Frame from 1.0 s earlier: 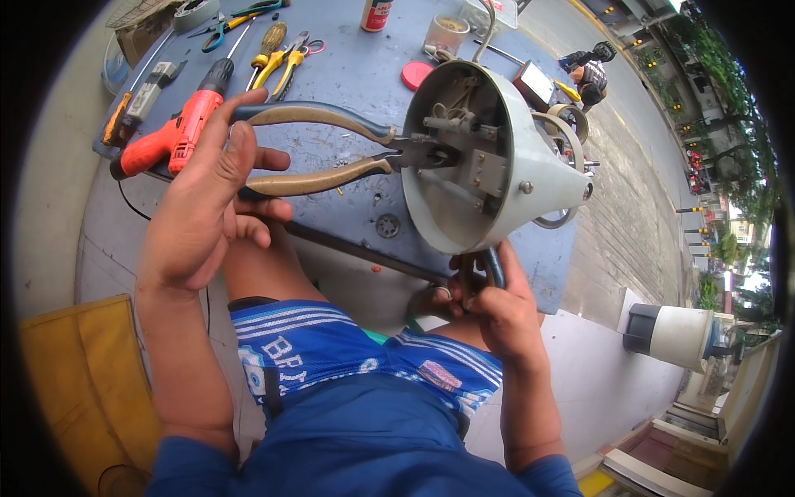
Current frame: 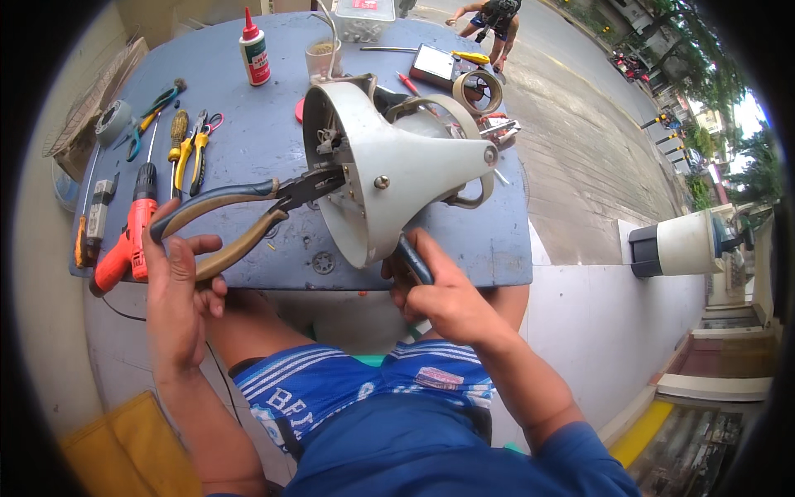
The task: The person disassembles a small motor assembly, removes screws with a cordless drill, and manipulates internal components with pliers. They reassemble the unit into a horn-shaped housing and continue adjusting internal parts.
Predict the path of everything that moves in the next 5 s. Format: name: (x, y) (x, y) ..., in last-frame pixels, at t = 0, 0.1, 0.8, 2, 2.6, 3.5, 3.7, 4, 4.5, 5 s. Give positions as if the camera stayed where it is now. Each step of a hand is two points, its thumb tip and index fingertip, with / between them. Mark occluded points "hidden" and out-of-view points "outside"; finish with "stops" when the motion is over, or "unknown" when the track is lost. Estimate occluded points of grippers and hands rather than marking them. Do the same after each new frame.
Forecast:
combination pliers with tan and blue handles: (263, 206) (263, 208) (259, 206) (279, 202) (265, 227) (267, 204) (274, 208) (282, 198) (244, 197) (183, 235)
long-nose pliers with dark blue handles: (410, 258) (409, 257) (403, 251) (415, 259) (417, 262) (426, 259) (424, 259) (418, 259) (393, 248) (359, 224)
left hand: (176, 220)/(165, 198) (153, 229)/(179, 212) (172, 217)/(185, 196) (226, 259)/(212, 208) (237, 303)/(232, 227) (192, 221)/(260, 198) (245, 274)/(262, 186) (232, 244)/(234, 197) (220, 265)/(237, 195) (203, 243)/(202, 175)
right hand: (409, 300)/(387, 254) (407, 297)/(390, 257) (399, 287)/(388, 256) (414, 294)/(393, 242) (420, 297)/(394, 241) (426, 294)/(403, 225) (429, 294)/(403, 226) (423, 292)/(397, 224) (405, 289)/(388, 252) (387, 299)/(365, 271)

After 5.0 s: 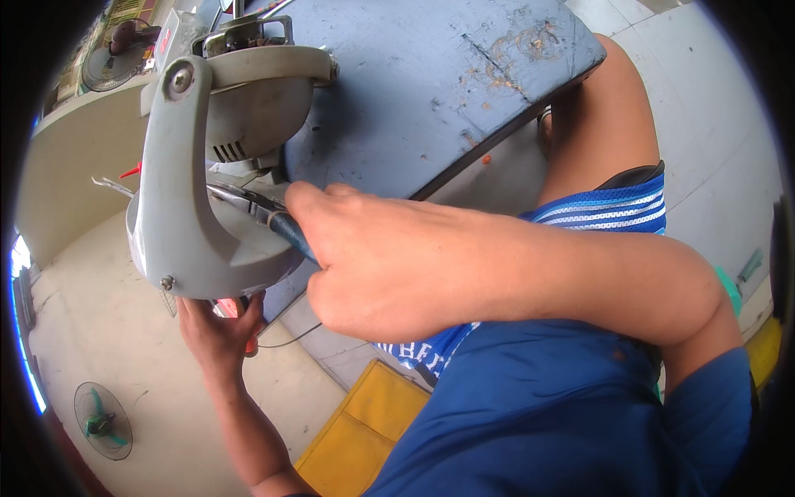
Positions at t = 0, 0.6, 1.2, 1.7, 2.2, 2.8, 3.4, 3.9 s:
gray fan motor assembly with horn-shaped housing: (224, 155) (224, 155) (224, 155) (209, 158) (183, 187) (195, 168) (212, 182) (237, 160)
combination pliers with tan and blue handles: (236, 306) (235, 311) (242, 249) (263, 285) stops
long-nose pliers with dark blue handles: (276, 219) (337, 217) (358, 102) (394, 107) (394, 107) (394, 107) (394, 107) (420, 0)
left hand: (253, 296)/(208, 271) (255, 311)/(223, 279) (267, 275)/(231, 266) (249, 255)/(253, 232) (253, 211)/(234, 200) (245, 215)/(239, 212) (115, 193)/(102, 187) (153, 203)/(129, 243)
right hand: (346, 276)/(335, 241) (439, 265)/(385, 225) (383, 58)/outside (154, 97)/(201, 27) unknown

